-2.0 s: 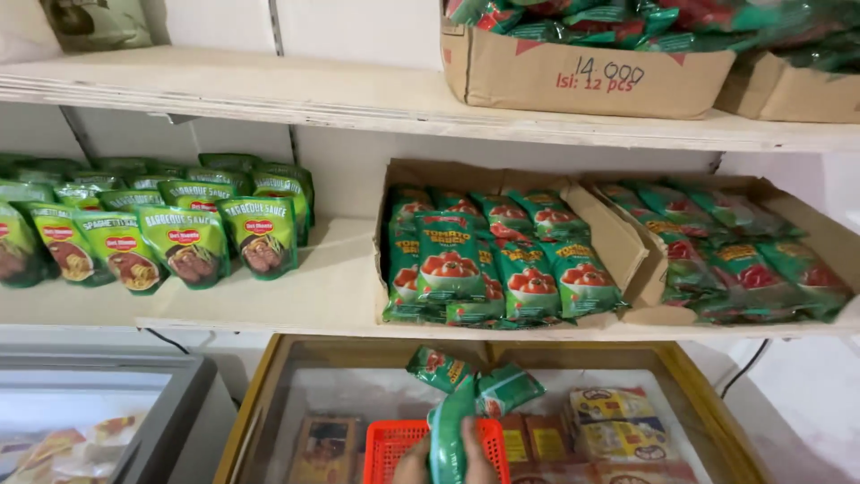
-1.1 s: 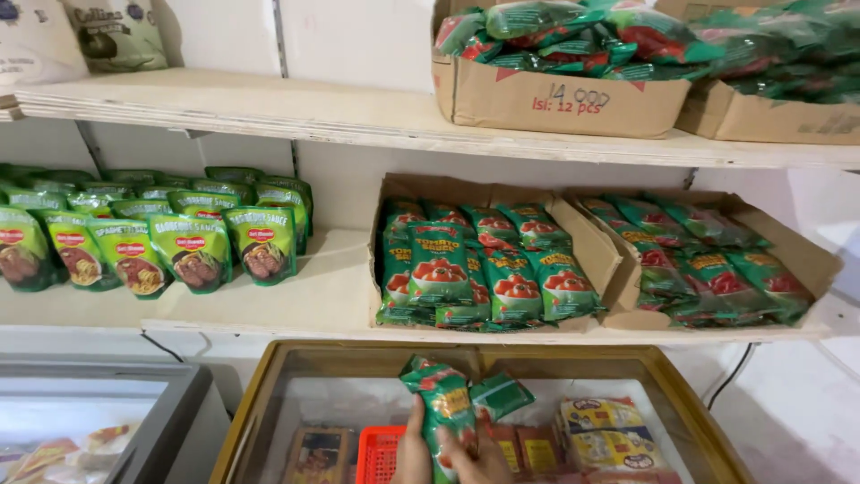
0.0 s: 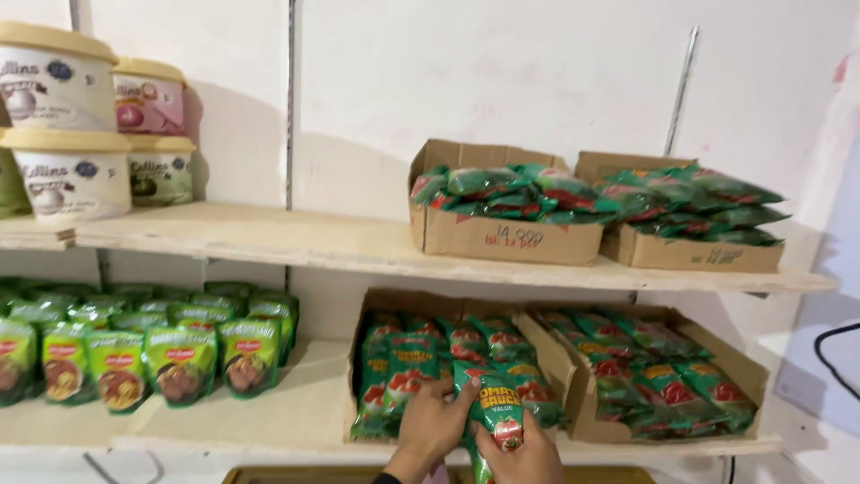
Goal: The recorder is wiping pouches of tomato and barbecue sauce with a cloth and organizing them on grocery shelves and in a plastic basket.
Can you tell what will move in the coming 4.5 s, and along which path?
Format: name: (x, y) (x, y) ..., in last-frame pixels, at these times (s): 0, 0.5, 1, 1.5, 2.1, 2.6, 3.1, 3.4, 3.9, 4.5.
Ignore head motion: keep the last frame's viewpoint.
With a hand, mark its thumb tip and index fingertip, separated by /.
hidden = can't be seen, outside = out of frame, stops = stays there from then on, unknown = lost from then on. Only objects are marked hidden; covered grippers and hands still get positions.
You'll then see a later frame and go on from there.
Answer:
green tomato sauce pouch: (493, 414) (502, 363) stops
pink cloth: (438, 475) (445, 434) (451, 396) (457, 362) (436, 448) outside outside outside outside outside
left hand: (474, 385)/(467, 397) (477, 334)/(476, 343) (474, 341)/(459, 345) (472, 356)/(471, 337) (449, 440)/(456, 432) outside outside outside outside outside
right hand: (477, 435)/(501, 417) (489, 375)/(522, 344) (483, 379)/(500, 361) (480, 394)/(497, 361) (447, 440)/(454, 430) outside outside outside outside outside

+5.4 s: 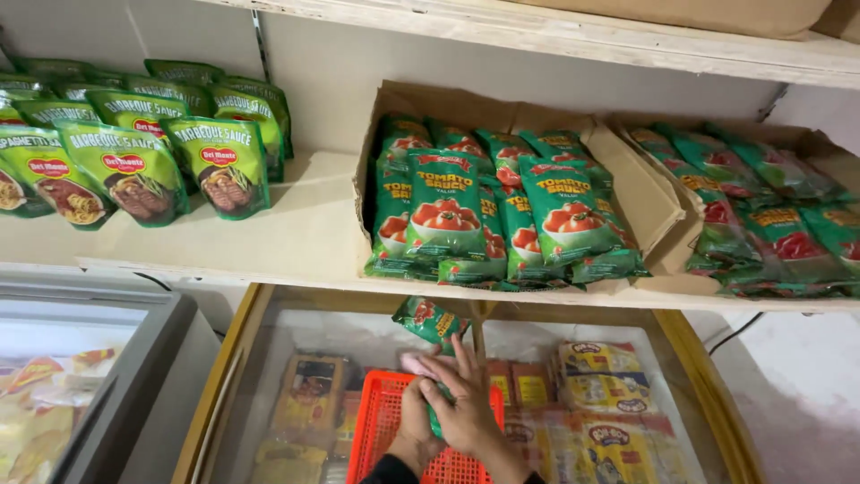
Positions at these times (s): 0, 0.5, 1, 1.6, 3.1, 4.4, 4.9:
green tomato sauce pouch: (438, 406) (421, 398) (427, 409) (460, 407) hidden (422, 449) (439, 417)
pink cloth: (417, 364) (439, 348) (428, 343) (497, 342) (458, 368) (424, 413) (453, 426)
left hand: (428, 383)/(443, 370) (420, 387)/(421, 344) (429, 374)/(434, 349) (460, 396)/(472, 397) (414, 399)/(431, 390) (412, 385)/(440, 413) (435, 394)/(456, 395)
right hand: (434, 379)/(424, 358) (431, 363)/(426, 355) (430, 353)/(440, 331) (516, 341)/(495, 342) (455, 381)/(458, 359) (431, 413)/(423, 385) (476, 386)/(457, 400)

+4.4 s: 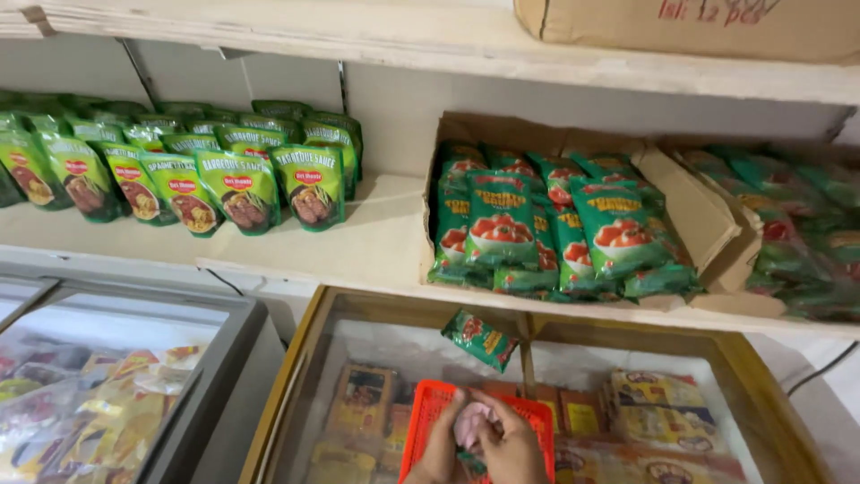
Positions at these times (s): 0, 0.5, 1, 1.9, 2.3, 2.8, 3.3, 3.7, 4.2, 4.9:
green tomato sauce pouch: (470, 454) (487, 424) (508, 396) (543, 321) (550, 260) (552, 208) stops
pink cloth: (472, 423) (501, 437) (504, 412) (493, 347) (504, 274) (513, 231) (521, 219) (551, 241) (533, 291) (481, 405)
left hand: (461, 394)/(488, 423) (484, 401)/(505, 404) (477, 343)/(497, 355) (509, 274)/(510, 261) (525, 192)/(534, 185) (543, 151)/(546, 149) (539, 157)/(531, 144) (562, 183)/(558, 176) (559, 279)/(555, 268) (486, 369)/(484, 363)
right hand: (479, 423)/(471, 396) (523, 400)/(505, 413) (541, 403)/(536, 385) (565, 347)/(550, 320) (569, 301)/(568, 269) (585, 258)/(576, 251) (573, 263)/(566, 248) (553, 281)/(548, 262) (531, 329)/(532, 302) (497, 398)/(484, 388)

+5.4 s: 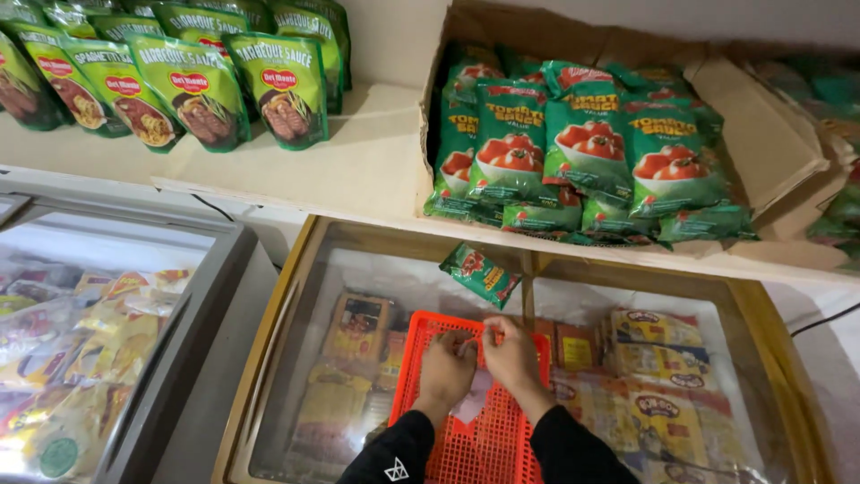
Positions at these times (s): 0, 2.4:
green tomato sauce pouch: (480, 274) (489, 362)
pink cloth: (472, 398) (519, 319)
left hand: (470, 347)/(465, 339) (487, 316)/(502, 321)
right hand: (488, 333)/(487, 325) (525, 325)/(524, 308)

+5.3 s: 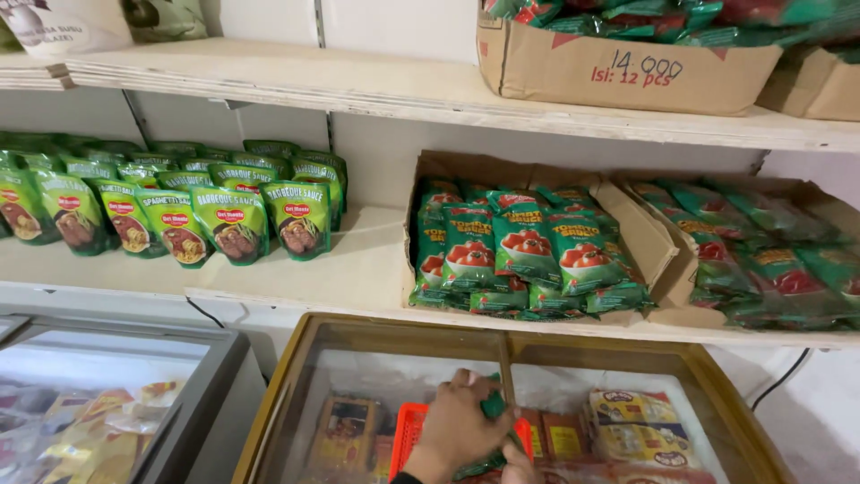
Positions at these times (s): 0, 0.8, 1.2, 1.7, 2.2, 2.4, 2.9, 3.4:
green tomato sauce pouch: (492, 430) (490, 340) (482, 279) (478, 205) (479, 207) (472, 203) (454, 189) (454, 189)
pink cloth: hidden (433, 282) (429, 231) hidden hidden hidden (493, 195) (507, 281)
left hand: (510, 411)/(498, 392) (497, 281)/(510, 251) (489, 224)/(500, 203) (485, 179)/(474, 173) (481, 185)/(479, 183) (478, 185)/(483, 171) (503, 211)/(509, 200) (508, 304)/(511, 256)

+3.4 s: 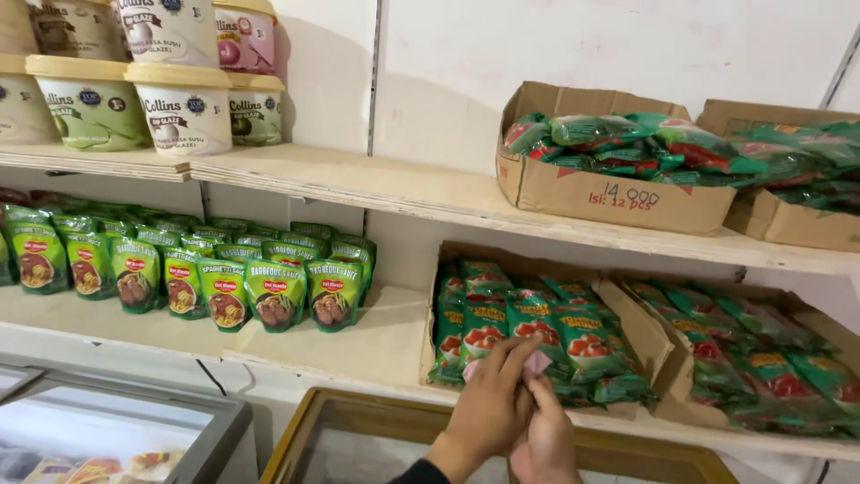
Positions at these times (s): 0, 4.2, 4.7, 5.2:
pink cloth: (533, 363) hidden hidden (397, 476)

